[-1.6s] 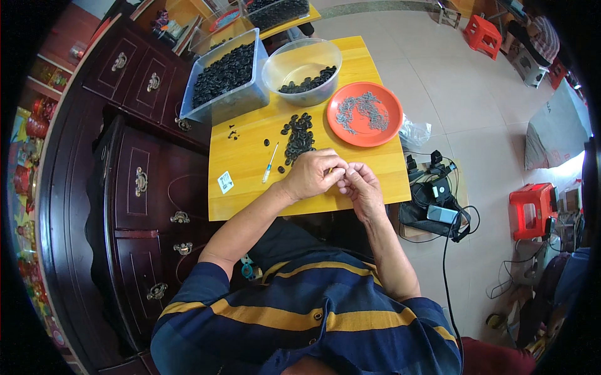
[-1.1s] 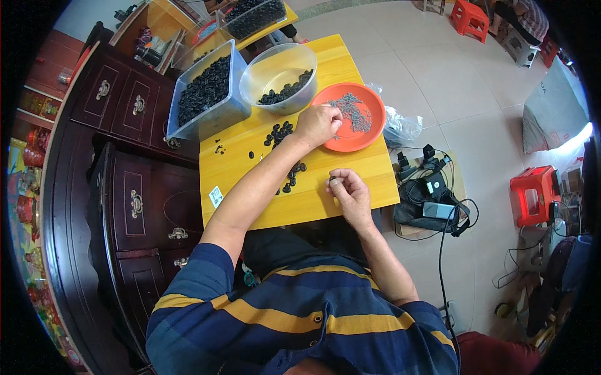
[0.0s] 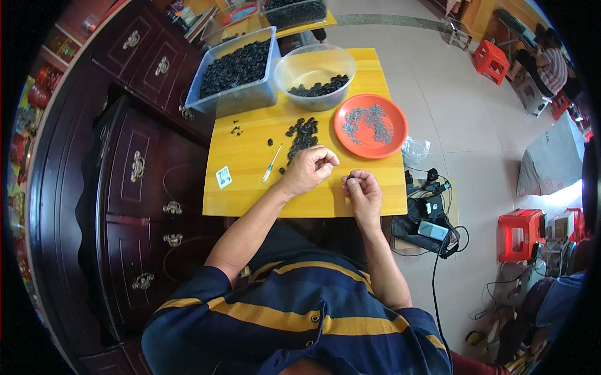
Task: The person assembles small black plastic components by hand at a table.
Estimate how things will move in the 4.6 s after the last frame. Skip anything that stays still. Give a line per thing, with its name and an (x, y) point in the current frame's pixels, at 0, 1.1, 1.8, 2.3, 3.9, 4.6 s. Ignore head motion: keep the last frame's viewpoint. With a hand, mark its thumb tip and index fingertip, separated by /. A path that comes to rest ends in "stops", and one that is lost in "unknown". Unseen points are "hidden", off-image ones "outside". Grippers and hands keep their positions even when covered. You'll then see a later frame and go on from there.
small black plastic piece: (350, 178) (342, 180) (343, 181) (342, 182) (336, 180) (322, 190)
small black oval plastic piece: hidden hidden hidden hidden (336, 214) (310, 187)
left hand: (330, 165)/(334, 163) (333, 179)/(334, 168) (334, 177)/(335, 168) (335, 178)/(338, 166) (334, 217)/(338, 211) (311, 193)/(311, 180)
right hand: (351, 179)/(351, 174) (344, 182)/(346, 177) (344, 183)/(346, 177) (344, 184)/(345, 179) (339, 182)/(341, 177) (326, 191)/(326, 187)

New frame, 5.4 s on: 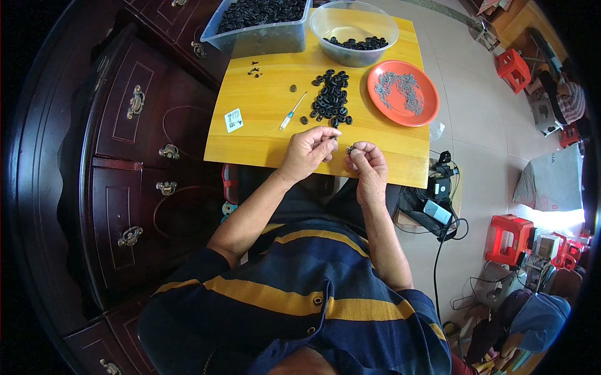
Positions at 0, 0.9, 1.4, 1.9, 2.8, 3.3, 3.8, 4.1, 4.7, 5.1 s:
small black oval plastic piece: (335, 138) (339, 146) (341, 148) (343, 149) (348, 148) (347, 146) (348, 147) (349, 145) stops
left hand: (336, 141)/(338, 137) (338, 152)/(341, 141) (340, 152)/(344, 144) (341, 154)/(347, 145) (350, 154)/(353, 138) (348, 154)/(352, 139) (349, 153)/(352, 141) (353, 149)/(354, 137) stops

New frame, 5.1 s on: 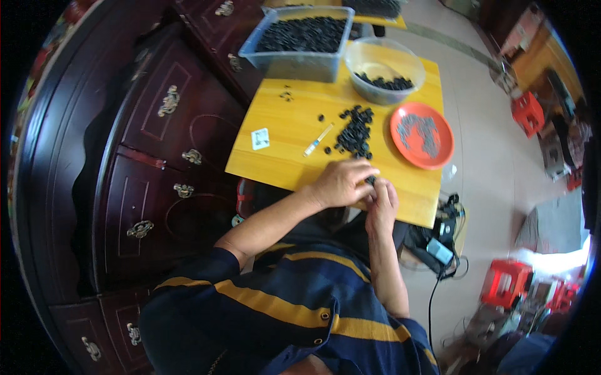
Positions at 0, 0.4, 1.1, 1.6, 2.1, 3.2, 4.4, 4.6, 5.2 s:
small black plastic piece: hidden hidden hidden hidden (354, 159) (392, 187) (387, 186) stops
left hand: (372, 182)/(375, 173) (335, 157)/(338, 157) (347, 167)/(346, 161) (345, 160)/(346, 158) (350, 164)/(355, 157) (379, 156)/(379, 154) (407, 135)/(407, 135) (407, 131)/(407, 131) (412, 133)/(413, 130)
right hand: (380, 180)/(374, 181) (372, 182)/(369, 182) (373, 182)/(369, 182) (373, 182)/(369, 182) (370, 181)/(368, 179) (393, 188)/(393, 184) (387, 190)/(385, 185) stops

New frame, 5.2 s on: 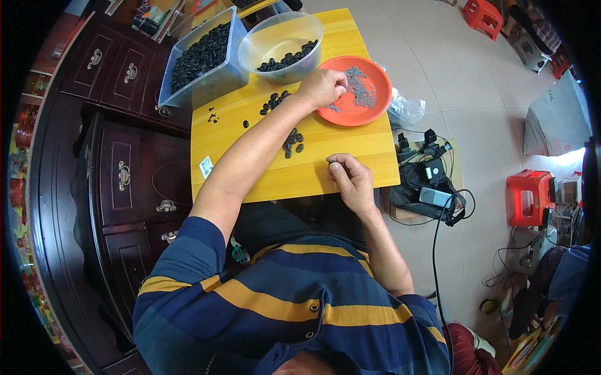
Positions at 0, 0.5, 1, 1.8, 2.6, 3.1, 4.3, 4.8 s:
small black plastic piece: (332, 162) (332, 161) (341, 156) (312, 163) (311, 164) (311, 165) (326, 159) (331, 155)
left hand: (344, 91)/(345, 89) (345, 101)/(347, 100) (349, 99)/(349, 96) (300, 162)/(299, 153) (299, 163)/(297, 153) (301, 164)/(300, 154) (305, 147)/(304, 143) (305, 146)/(306, 142)
right hand: (334, 165)/(330, 161) (334, 164)/(332, 162) (341, 158)/(337, 156) (313, 165)/(310, 159) (313, 166)/(311, 160) (312, 168)/(310, 164) (329, 160)/(328, 153) (332, 157)/(332, 151)

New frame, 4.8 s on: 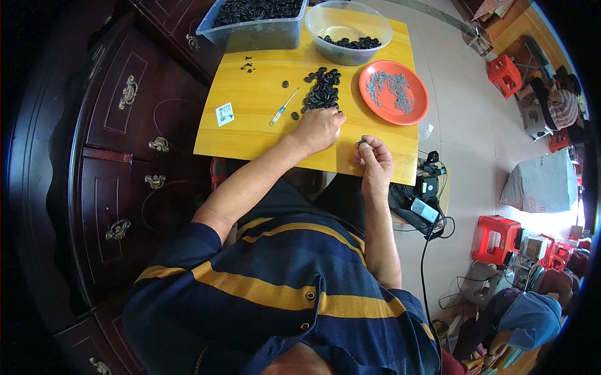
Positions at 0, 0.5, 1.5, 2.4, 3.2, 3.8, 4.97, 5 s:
small black plastic piece: (362, 142) (361, 138) (357, 141) (344, 144) stops
small black oval plastic piece: hidden (350, 135) (341, 133) (338, 140) (339, 143) (339, 143) (344, 141) (344, 141)
left hand: (337, 126)/(337, 122) (346, 137)/(352, 131) (342, 140)/(345, 131) (339, 149)/(340, 136) (341, 151)/(343, 141) (340, 152)/(343, 141) (349, 157)/(351, 136) (350, 156)/(352, 135)
right hand: (364, 144)/(364, 138) (364, 140)/(364, 135) (359, 143)/(359, 138) (348, 147)/(346, 142) (345, 148)/(342, 144) (345, 146)/(340, 146) (351, 141)/(344, 144) (352, 140)/(345, 142)

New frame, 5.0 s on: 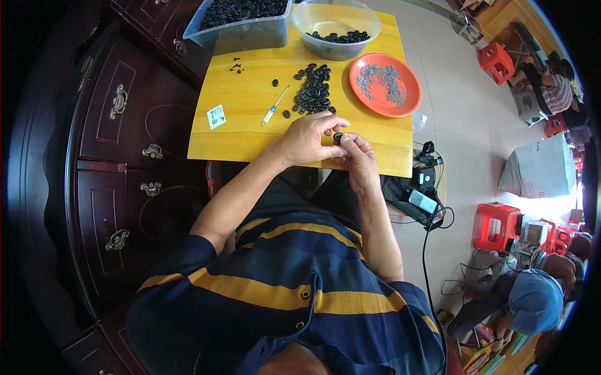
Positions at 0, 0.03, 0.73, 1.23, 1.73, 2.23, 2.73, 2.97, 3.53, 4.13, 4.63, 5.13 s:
small black plastic piece: (339, 139) (339, 139) (341, 138) (341, 138) (341, 137) (342, 135) (344, 133) (341, 130) (345, 122) hidden hidden hidden
small black oval plastic piece: (338, 137) (338, 137) (339, 136) (340, 136) (339, 136) (341, 134) (343, 132) (340, 129) (343, 120) hidden hidden hidden
left hand: (344, 152)/(345, 132) (345, 152)/(345, 130) (341, 144)/(342, 131) (342, 142)/(343, 128) (340, 142)/(341, 130) (341, 141)/(342, 131) (344, 139)/(347, 126) (343, 133)/(344, 125) (347, 128)/(346, 117) (264, 28)/(263, 9) (315, 113)/(317, 108) (312, 106)/(314, 100)
right hand: (345, 137)/(338, 140) (346, 136)/(339, 138) (348, 135)/(343, 139) (350, 136)/(344, 138) (349, 135)/(343, 138) (349, 135)/(344, 140) (353, 132)/(347, 134) (351, 129)/(345, 132) (354, 120)/(349, 123) (342, 127)/(338, 130) stops

